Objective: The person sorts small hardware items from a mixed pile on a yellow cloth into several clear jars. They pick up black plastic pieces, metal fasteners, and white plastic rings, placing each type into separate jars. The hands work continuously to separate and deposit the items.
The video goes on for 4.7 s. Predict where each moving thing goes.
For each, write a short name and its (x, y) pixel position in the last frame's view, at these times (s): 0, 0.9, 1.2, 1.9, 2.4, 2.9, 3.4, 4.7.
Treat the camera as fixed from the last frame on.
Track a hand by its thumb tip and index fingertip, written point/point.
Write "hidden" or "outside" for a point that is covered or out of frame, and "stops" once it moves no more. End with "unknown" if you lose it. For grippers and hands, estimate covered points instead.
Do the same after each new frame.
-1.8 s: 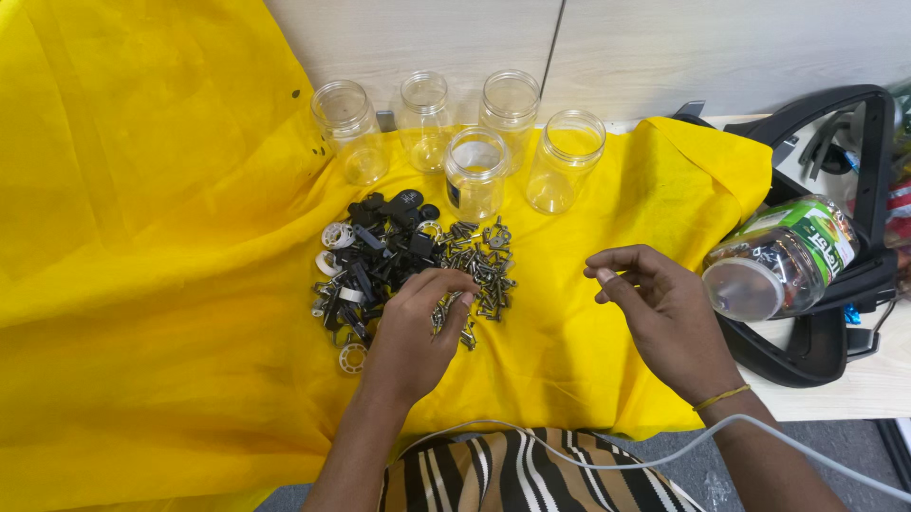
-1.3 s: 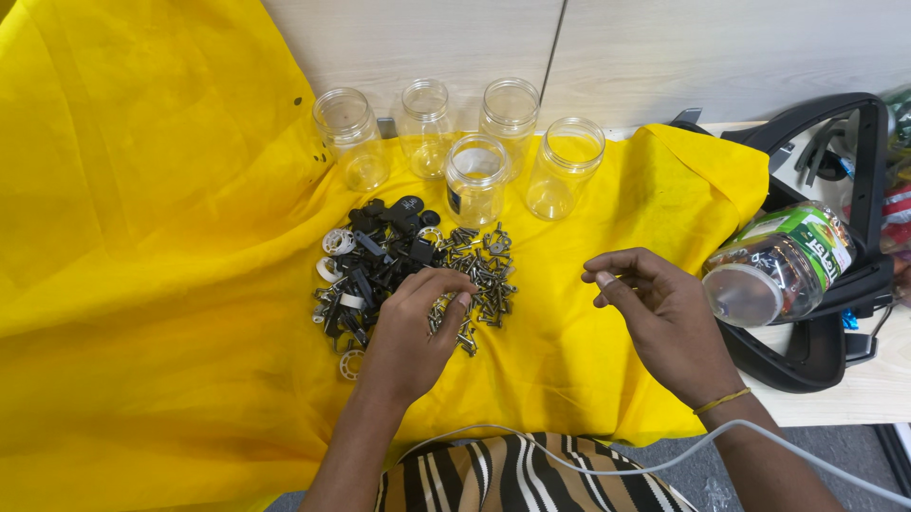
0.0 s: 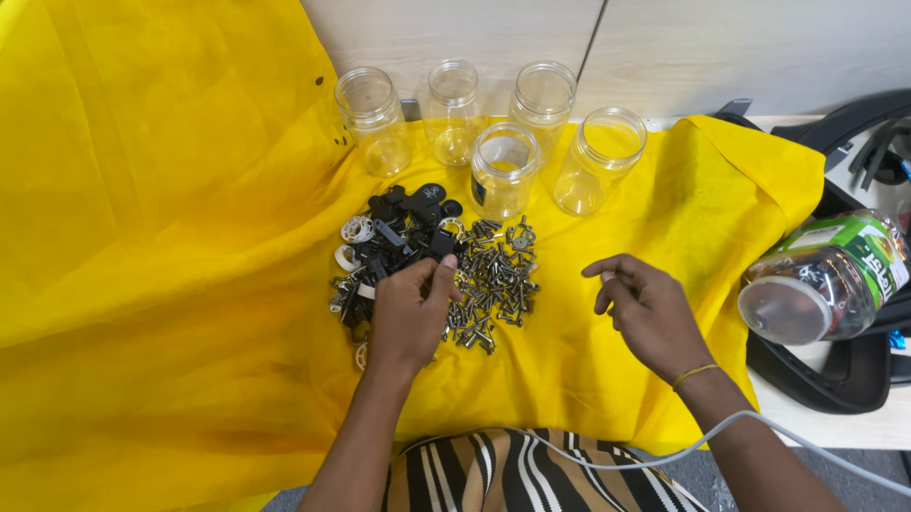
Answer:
black square plastic block: (443, 243) (437, 234) (435, 221) (498, 181) (477, 162) hidden hidden hidden
black oval clip with white logo: (426, 198) (426, 198) (426, 198) (426, 198) (426, 198) (424, 196) (458, 189) (489, 140)
left hand: (450, 261)/(449, 298) (449, 251)/(426, 220) (446, 234)/(427, 201) (448, 213)/(445, 208) (391, 206)/(388, 210) (405, 194)/(399, 200) (421, 192)/(414, 192) (405, 200)/(406, 180)
right hand: (605, 281)/(588, 278) (505, 233)/(502, 236) (505, 225)/(501, 221) (504, 190)/(507, 168) (516, 149)/(510, 137) (524, 191)/(514, 183) (494, 193)/(491, 171) (501, 152)/(506, 144)

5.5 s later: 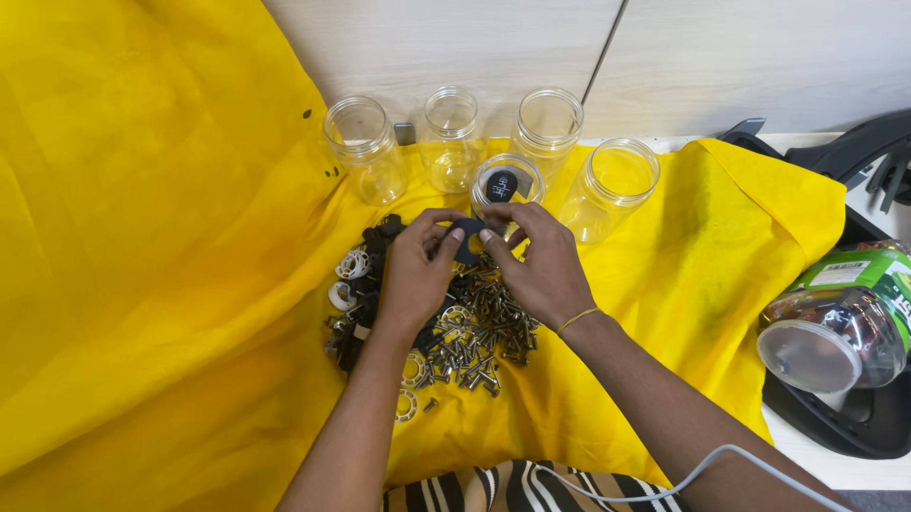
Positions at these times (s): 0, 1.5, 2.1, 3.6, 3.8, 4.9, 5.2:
small black plastic peg: hidden (462, 217) (538, 183) hidden hidden hidden hidden
round black plastic cap: (450, 239) (450, 239) (450, 239) (471, 229) (494, 239) hidden hidden
left hand: (461, 234)/(463, 219) (457, 230)/(454, 217) (446, 252)/(440, 245) (467, 224)/(454, 219) (487, 232)/(478, 224) (459, 282)/(458, 272) (474, 250)/(473, 246)
right hand: (486, 240)/(489, 215) (503, 225)/(505, 208) (533, 188)/(543, 166) (509, 220)/(515, 210) (501, 233)/(505, 225) (493, 259)/(494, 259) (485, 265)/(495, 237)

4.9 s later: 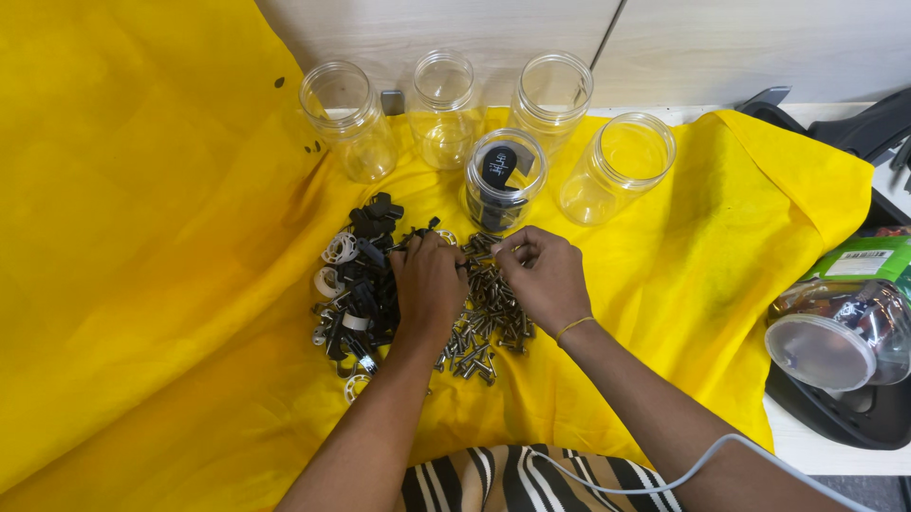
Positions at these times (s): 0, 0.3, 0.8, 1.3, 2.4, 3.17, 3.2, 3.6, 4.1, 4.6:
small black plastic piece: hidden (488, 249) (529, 185) hidden hidden hidden hidden hidden hidden hidden
small black plastic clip: hidden hidden hidden hidden hidden hidden hidden (423, 282) (453, 272) (526, 158)
left hand: (460, 273)/(460, 263) (478, 243)/(477, 237) (461, 246)/(457, 228) (386, 301)/(390, 293) (424, 308)/(419, 295) (413, 291)/(402, 277) (418, 292)/(405, 278) (427, 289)/(415, 280) (455, 282)/(448, 254) (410, 258)/(397, 243)
right hand: (498, 253)/(499, 253) (490, 260)/(500, 229) (526, 195)/(532, 179) (506, 268)/(504, 260) (494, 236)/(520, 222) (477, 227)/(493, 227) (473, 234)/(489, 235) (468, 276)/(478, 265) (471, 267)/(474, 254) (534, 160)/(550, 155)

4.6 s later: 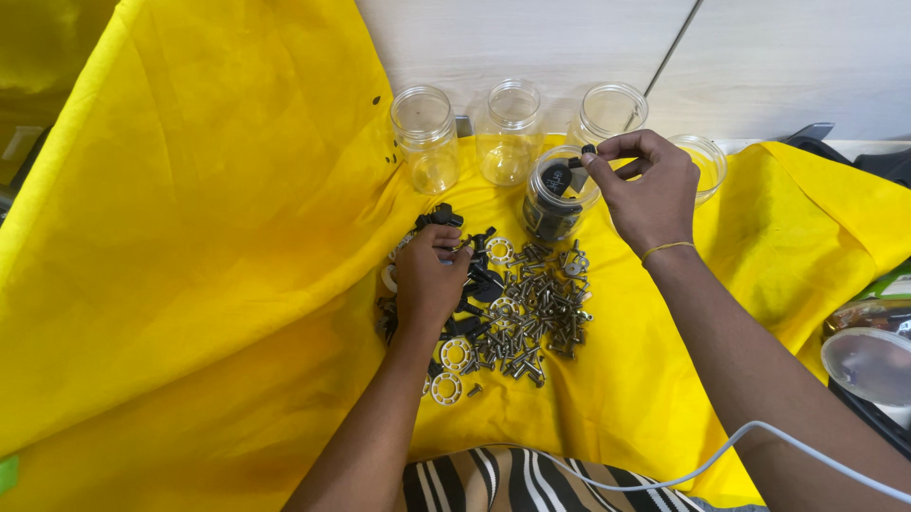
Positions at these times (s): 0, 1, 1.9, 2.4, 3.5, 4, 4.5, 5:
ribbed black plastic block: hidden hidden (509, 245) (574, 182) hidden hidden hidden hidden
short black plastic rod: hidden hidden hidden hidden hidden (511, 239) (570, 171) hidden
left hand: (469, 249)/(457, 236) (465, 255)/(468, 238) (524, 259)/(506, 222) (504, 257)/(492, 231) (460, 259)/(470, 247) (514, 248)/(509, 233) (473, 233)/(478, 219) (478, 255)/(474, 246)
right hand: (589, 158)/(603, 154) (535, 208)/(547, 209) (523, 245)/(518, 240) (582, 183)/(580, 175) (533, 254)/(536, 251) (527, 243)/(533, 227) (590, 168)/(596, 165) (567, 215)/(571, 211)

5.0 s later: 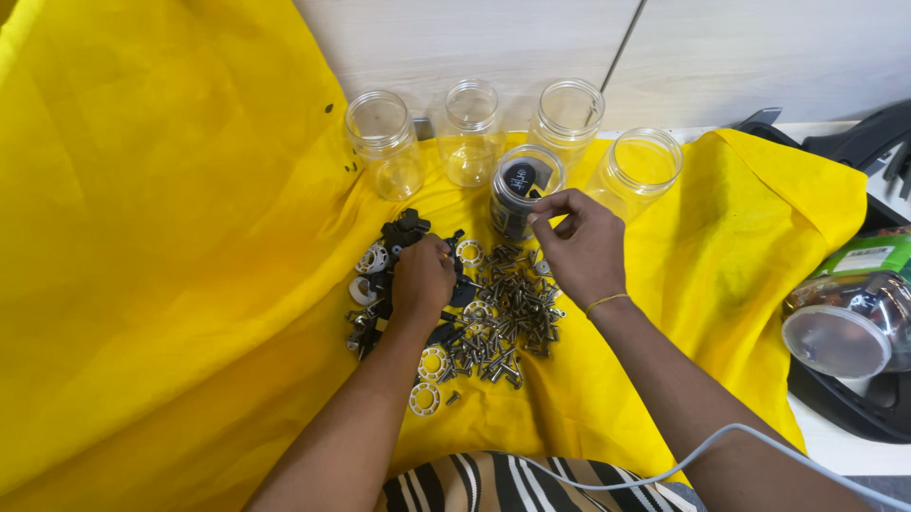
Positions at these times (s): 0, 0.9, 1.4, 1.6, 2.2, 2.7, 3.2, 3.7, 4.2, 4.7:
black plastic lever piece: hidden hidden hidden hidden (462, 266) (479, 258) (514, 172) hidden hidden hidden
left hand: (448, 261)/(443, 252) (471, 228)/(465, 224) (408, 227)/(415, 230) (429, 249)/(423, 244) (464, 277)/(459, 262) (482, 267)/(470, 250) (425, 265)/(420, 248) (430, 273)/(428, 266) (457, 273)/(459, 252) (483, 226)/(479, 217)
right hand: (534, 219)/(537, 214) (501, 238)/(504, 229) (543, 183)/(554, 166) (528, 205)/(530, 196) (513, 234)/(513, 231) (500, 247)/(499, 248) (532, 173)/(537, 169) (515, 220)/(516, 218) (510, 235)/(510, 232) (515, 224)/(512, 210)

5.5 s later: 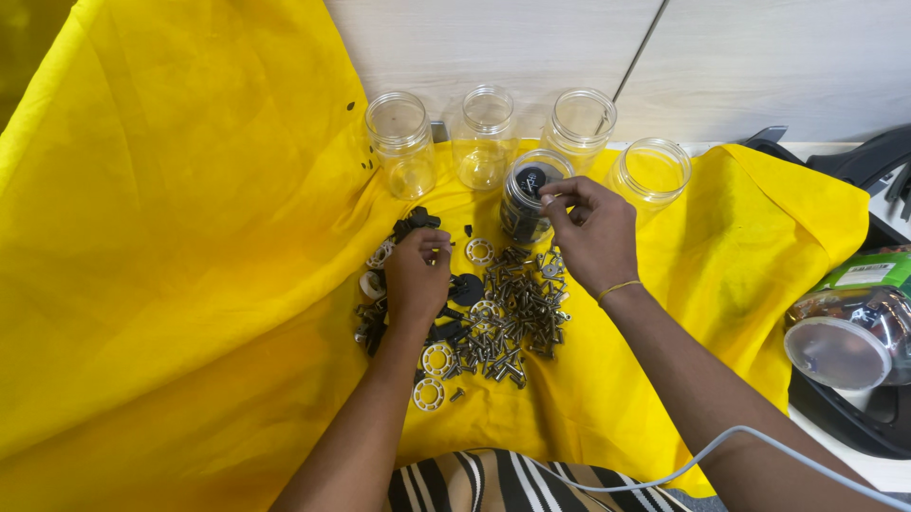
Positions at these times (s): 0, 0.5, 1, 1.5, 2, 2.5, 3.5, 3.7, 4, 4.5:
black plastic disc: (465, 289) (465, 289) (465, 289) (465, 289) (465, 289) (493, 249) (538, 185) hidden hidden hidden
left hand: (445, 249)/(444, 240) (454, 306)/(455, 282) (496, 240)/(482, 227) (452, 243)/(447, 238) (451, 308)/(450, 282) (489, 263)/(487, 240) (415, 261)/(405, 246) (429, 276)/(429, 268) (430, 286)/(439, 261) (503, 267)/(496, 249)
right hand: (546, 201)/(543, 197) (538, 231)/(535, 225) (522, 249)/(518, 236) (572, 190)/(574, 174) (538, 236)/(532, 228) (502, 265)/(511, 236) (573, 183)/(579, 177) (555, 224)/(557, 214) (547, 248)/(547, 238) (535, 255)/(548, 228)

